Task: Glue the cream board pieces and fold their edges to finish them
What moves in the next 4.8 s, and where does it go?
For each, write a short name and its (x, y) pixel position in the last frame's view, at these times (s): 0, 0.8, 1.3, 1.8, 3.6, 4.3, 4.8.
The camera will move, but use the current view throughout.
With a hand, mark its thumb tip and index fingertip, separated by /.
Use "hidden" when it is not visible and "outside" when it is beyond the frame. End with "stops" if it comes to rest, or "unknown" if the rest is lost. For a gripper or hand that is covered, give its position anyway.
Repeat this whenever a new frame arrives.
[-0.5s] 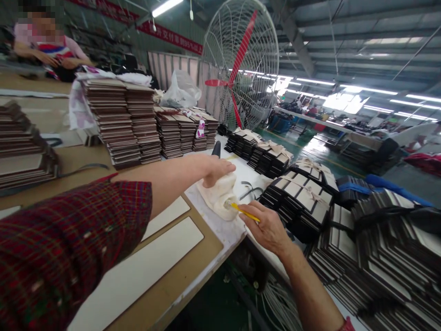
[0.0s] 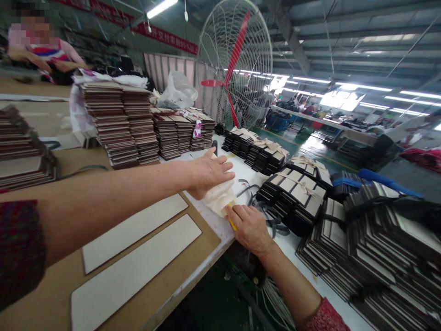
yellow-handled glue brush: (232, 222) (239, 222) (245, 210) (244, 211) (237, 204) (265, 213) (212, 186)
cream plastic glue jug: (219, 191) (227, 193) (226, 195) (221, 194) (219, 198) (216, 182) (216, 182)
left hand: (203, 190)/(228, 182) (206, 196)/(239, 191) (209, 193)/(240, 195) (204, 193)/(231, 184) (209, 185)/(237, 179) (182, 205)/(210, 180) (68, 237)/(101, 222)
right hand: (227, 216)/(226, 208) (236, 219)/(235, 223) (247, 203)/(242, 209) (244, 207)/(238, 206) (235, 202)/(238, 213) (268, 205)/(264, 208) (220, 176)/(216, 180)

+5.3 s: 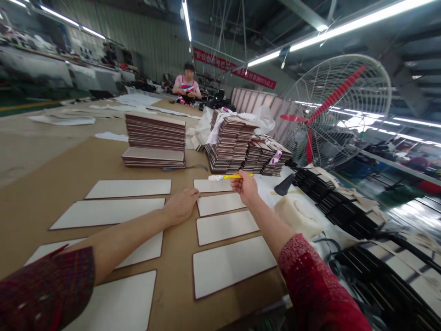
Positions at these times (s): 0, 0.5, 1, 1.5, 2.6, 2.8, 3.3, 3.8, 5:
yellow-handled glue brush: (229, 177) (215, 176) (217, 178) hidden (217, 179) (217, 180) (240, 181) (251, 178) (222, 194)
left hand: (190, 202)/(201, 197) (191, 202)/(199, 198) (190, 202)/(198, 198) (191, 202)/(198, 197) (190, 202)/(197, 198) (190, 202)/(197, 199) (190, 202)/(196, 199) (189, 202)/(197, 199) (198, 220)/(203, 216)
right hand: (240, 170)/(234, 174) (218, 168)/(216, 171) (220, 169)/(220, 171) unknown

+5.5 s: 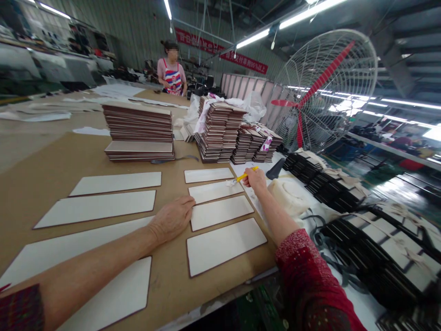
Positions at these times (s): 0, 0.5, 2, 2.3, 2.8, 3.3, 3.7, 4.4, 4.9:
yellow-handled glue brush: (242, 177) (244, 174) (252, 179) (246, 188) (217, 204) (236, 199) (255, 195) (223, 210) (242, 208)
left hand: (190, 208)/(196, 203) (191, 209)/(196, 205) (188, 208)/(194, 208) (188, 220)/(198, 214) (188, 244)/(196, 242) (193, 245)/(199, 239) (193, 243)/(198, 238) (191, 243)/(195, 239) (191, 243)/(195, 240)
right hand: (241, 170)/(243, 171) (246, 165)/(244, 170) (256, 173)/(253, 177) (253, 181)/(250, 184) (223, 196)/(222, 198) (240, 192)/(240, 194) (258, 191)/(256, 193) (228, 201)/(226, 205) (245, 201)/(245, 203)

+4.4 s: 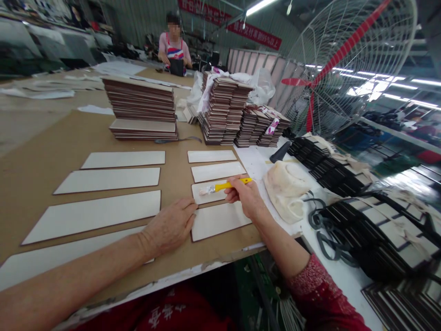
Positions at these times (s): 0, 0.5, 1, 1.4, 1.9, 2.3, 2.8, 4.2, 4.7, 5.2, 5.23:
yellow-handled glue brush: (224, 187) (244, 186) (253, 189) (261, 192) (223, 214) (245, 207) (274, 206) (278, 214) (238, 217) (234, 213) (232, 214)
left hand: (194, 214)/(198, 212) (194, 215)/(198, 213) (193, 215)/(198, 211) (188, 246)/(199, 237) (187, 266)/(199, 251) (186, 267)/(198, 250) (185, 268)/(196, 252) (190, 262)/(197, 247) stops
right hand: (230, 178)/(228, 183) (246, 179)/(246, 182) unknown

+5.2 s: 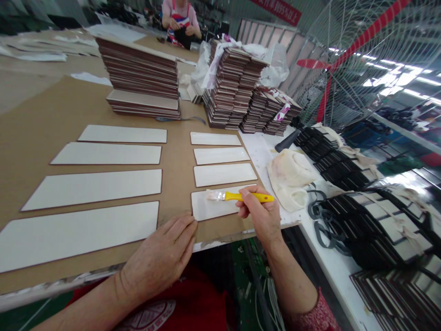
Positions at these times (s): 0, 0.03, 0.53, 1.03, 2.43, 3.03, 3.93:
yellow-handled glue brush: (238, 197) (235, 198) (273, 199) (279, 195) (359, 232) (312, 214) (303, 207)
cream plastic glue jug: (291, 178) (291, 178) (291, 178) (291, 178) (291, 178) (298, 186) (293, 186)
left hand: (192, 240)/(199, 226) (192, 240)/(199, 225) (187, 243)/(197, 234) (184, 244)/(194, 236) (224, 215)/(229, 205) (282, 172)/(311, 162) (283, 172)/(311, 178)
right hand: (243, 189)/(240, 193) (240, 189)/(237, 194) (279, 192)/(276, 197) (283, 188)/(281, 193) (370, 228)/(361, 227) (310, 216)/(305, 210) (303, 207)/(300, 205)

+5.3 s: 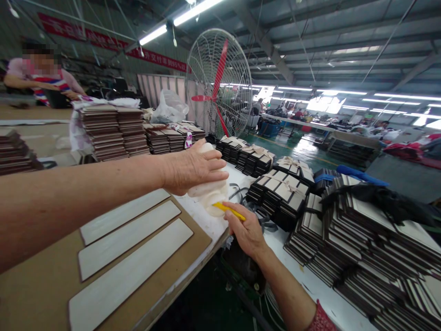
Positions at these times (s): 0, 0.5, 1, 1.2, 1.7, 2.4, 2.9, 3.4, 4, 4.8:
yellow-handled glue brush: (227, 210) (219, 206) (224, 208) (228, 208) (229, 206) (228, 210) (228, 205) (224, 213) (228, 214) (225, 205)
cream plastic glue jug: (209, 186) (203, 188) (210, 181) (207, 178) (210, 181) (209, 189) (208, 200) stops
left hand: (189, 183)/(222, 182) (189, 190)/(216, 176) (192, 179)/(223, 172) (192, 177)/(221, 168) (191, 181)/(222, 174) (195, 188)/(220, 181) (194, 192)/(219, 182) (199, 192)/(224, 184) (199, 192)/(224, 183) (199, 184)/(220, 179)
right hand: (227, 211)/(220, 206) (223, 219)/(216, 207) (223, 214)/(222, 203) (226, 211)/(223, 201) (226, 202)/(221, 198) (225, 211)/(224, 211) (227, 199)/(226, 206) (224, 214)/(223, 217) (229, 216)/(222, 218) (220, 202)/(223, 204)

